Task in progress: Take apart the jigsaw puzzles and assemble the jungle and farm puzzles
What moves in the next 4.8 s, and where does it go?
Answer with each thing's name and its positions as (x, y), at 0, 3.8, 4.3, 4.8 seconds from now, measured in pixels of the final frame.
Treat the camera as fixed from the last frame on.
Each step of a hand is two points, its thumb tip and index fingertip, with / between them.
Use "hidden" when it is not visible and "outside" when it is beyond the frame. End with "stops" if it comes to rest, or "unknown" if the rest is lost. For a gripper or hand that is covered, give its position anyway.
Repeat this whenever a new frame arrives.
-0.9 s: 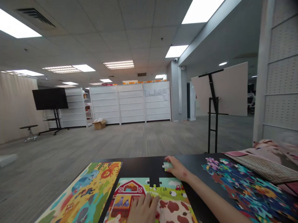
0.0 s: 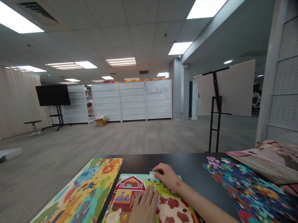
farm jigsaw puzzle: (149, 201) (129, 183) stops
pile of loose colorful puzzle pieces: (247, 186) (264, 196) (243, 197) (259, 214)
left hand: (154, 205)/(157, 190) (137, 198)/(136, 188) outside/(215, 188) outside/(217, 194)
right hand: (156, 174)/(152, 172) (241, 208)/(231, 187) (225, 168)/(219, 162) (230, 177)/(217, 166)

